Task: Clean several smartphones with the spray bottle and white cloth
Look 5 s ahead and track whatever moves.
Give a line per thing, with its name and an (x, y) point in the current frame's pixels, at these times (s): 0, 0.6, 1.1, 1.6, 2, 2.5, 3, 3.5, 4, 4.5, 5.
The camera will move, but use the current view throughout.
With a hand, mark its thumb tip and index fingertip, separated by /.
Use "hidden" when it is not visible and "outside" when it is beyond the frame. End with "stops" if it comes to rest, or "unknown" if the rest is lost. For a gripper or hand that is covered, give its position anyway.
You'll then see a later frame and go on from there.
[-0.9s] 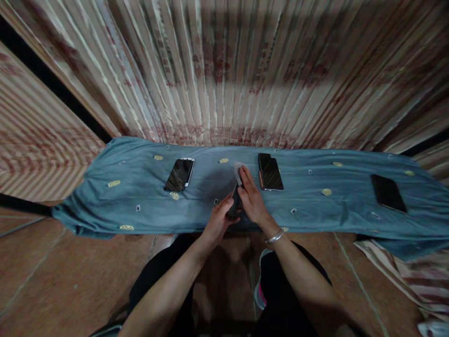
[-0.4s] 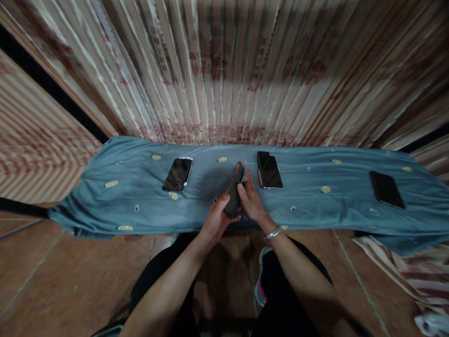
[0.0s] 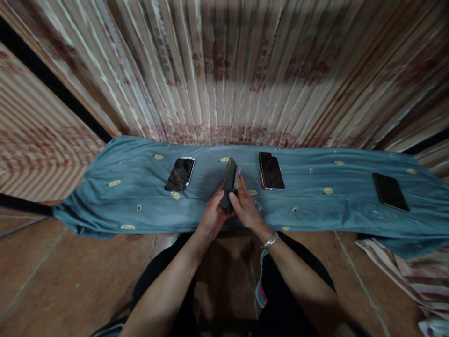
black smartphone: (229, 183) (225, 179) (226, 174) (221, 179) (220, 179) (228, 179) (236, 193) (230, 186) (222, 180) (219, 177) (215, 181)
gray-green phone case: (228, 184) (224, 181) (226, 170) (220, 175) (220, 177) (228, 176) (235, 195) (229, 188) (221, 182) (219, 177) (215, 180)
white cloth: (237, 176) (226, 183) (224, 181) (217, 190) (216, 195) (226, 185) (244, 170) (241, 176) (229, 186) (218, 195) (213, 197)
left hand: (224, 190)/(230, 184) (220, 188)/(227, 181) (226, 194)/(228, 184) (210, 187)/(223, 185) (207, 183)/(226, 185) (219, 187)/(229, 182) (229, 195)/(238, 192) (220, 192)/(232, 186) (212, 188)/(224, 181) (209, 187)/(224, 187) (206, 187)/(222, 184)
right hand: (230, 194)/(236, 174) (218, 209)/(227, 182) (222, 201)/(221, 180) (211, 220)/(214, 191) (209, 230)/(212, 199) (220, 212)/(224, 185) (239, 190)/(243, 168) (235, 194)/(241, 172) (220, 212)/(228, 186) (209, 228)/(215, 197) (207, 233)/(206, 203)

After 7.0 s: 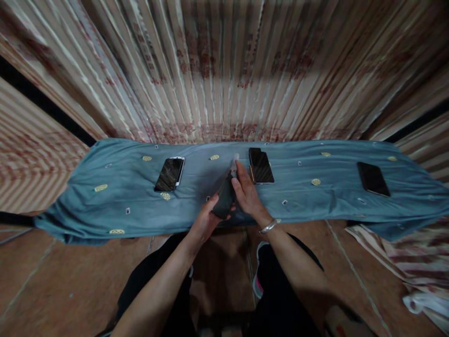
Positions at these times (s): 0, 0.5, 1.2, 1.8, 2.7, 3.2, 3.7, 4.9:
black smartphone: (227, 192) (223, 183) (214, 182) (217, 185) (214, 187) (215, 188) (210, 192) (212, 193)
gray-green phone case: (226, 194) (223, 184) hidden hidden hidden hidden hidden hidden
white cloth: (235, 166) (234, 165) (237, 178) (231, 188) (230, 188) (231, 190) (231, 187) (204, 183)
left hand: (219, 195)/(227, 192) (218, 194)/(220, 185) (216, 200)/(203, 176) (216, 204)/(203, 179) (213, 208)/(198, 180) (219, 211)/(198, 180) (188, 190)/(206, 191) (193, 194)/(208, 188)
right hand: (234, 179)/(235, 160) (230, 178)/(230, 161) (223, 178)/(224, 181) (233, 170)/(237, 182) (232, 169)/(234, 181) (232, 169)/(233, 181) (230, 170)/(230, 181) (204, 199)/(195, 190)

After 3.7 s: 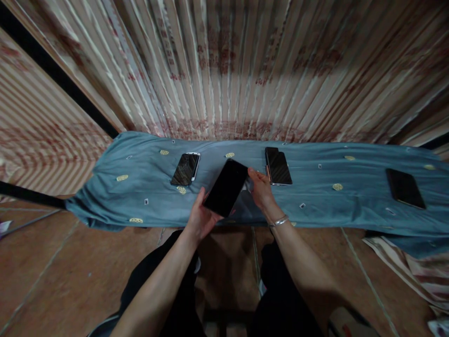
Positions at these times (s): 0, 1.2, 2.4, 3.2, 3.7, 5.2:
black smartphone: (226, 188) (227, 190) (224, 180) (205, 180) (206, 181) (202, 181)
white cloth: (248, 185) (221, 179) hidden (223, 186) (224, 192) (219, 202)
left hand: (206, 185)/(222, 187) (209, 190)/(224, 184) (208, 184)/(216, 179) (197, 180)/(200, 169) (194, 180)/(207, 174) (208, 182)/(197, 171)
right hand: (248, 167)/(246, 179) (221, 195)/(212, 185) unknown

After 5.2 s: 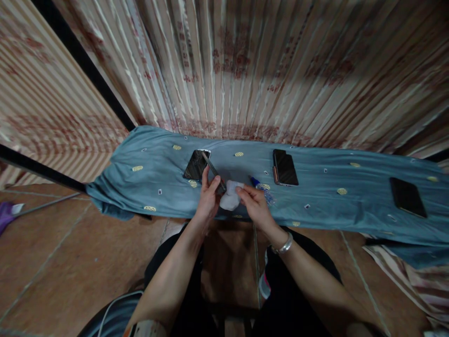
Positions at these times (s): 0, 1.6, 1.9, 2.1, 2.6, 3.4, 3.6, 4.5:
black smartphone: (214, 175) (238, 192) (237, 192) (238, 192) (245, 208) (252, 216) (247, 210) (237, 196)
white cloth: (232, 195) (261, 194) (260, 194) (260, 195) (272, 193) (284, 203) (278, 202) (257, 199)
left hand: (221, 176)/(210, 166) (226, 185)/(241, 185) (226, 185)/(240, 185) (227, 185)/(240, 185) (241, 199)/(248, 206) (244, 205)/(258, 215) (235, 199)/(254, 208) (232, 191)/(239, 190)
right hand: (235, 188)/(231, 192) (256, 169)/(253, 175) unknown

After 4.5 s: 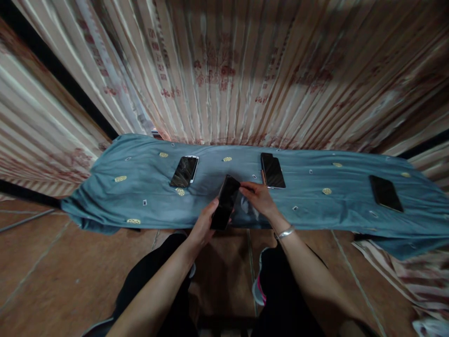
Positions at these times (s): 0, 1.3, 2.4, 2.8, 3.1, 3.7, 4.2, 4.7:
black smartphone: (225, 202) (229, 206) (233, 199) (244, 183) (256, 178) (258, 182) (256, 185) (243, 188)
gray-green phone case: hidden hidden (232, 203) (226, 207) (220, 194) (227, 184) (227, 182) (226, 178)
white cloth: (246, 204) (254, 207) (259, 207) (261, 197) (268, 193) (273, 195) (271, 197) (261, 200)
left hand: (219, 198)/(227, 196) (222, 201)/(232, 203) (221, 195)/(235, 198) (218, 196)/(233, 198) (211, 192)/(224, 191) (216, 179)/(215, 176) (219, 185)/(218, 175) (224, 180)/(231, 182)
right hand: (239, 188)/(236, 186) (240, 189)/(237, 186) (248, 186)/(244, 190) (256, 173)/(257, 179) (265, 169)/(265, 173) (273, 172)/(272, 180) (268, 175)/(268, 182) (257, 177)/(259, 186)

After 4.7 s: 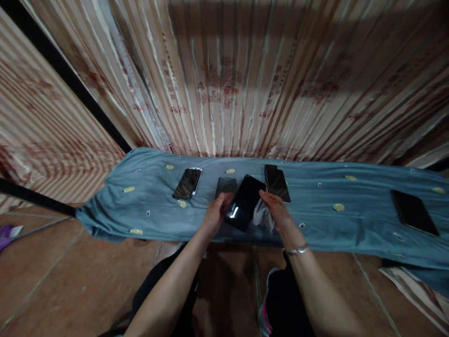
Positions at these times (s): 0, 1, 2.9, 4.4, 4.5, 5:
black smartphone: (245, 202) (240, 215) (238, 212) (239, 201) (238, 199) (228, 193)
white cloth: (263, 215) (253, 207) (231, 206) (251, 204) (250, 203) (242, 208)
left hand: (226, 193)/(234, 195) (228, 206)/(250, 212) (228, 203)/(238, 208) (234, 199)/(242, 207) (232, 198)/(241, 203) (220, 190)/(229, 194)
right hand: (258, 191)/(262, 201) (254, 192)/(250, 184) (236, 215)/(226, 203) (249, 192)/(248, 200) (248, 192)/(249, 201) (238, 202)/(236, 208)

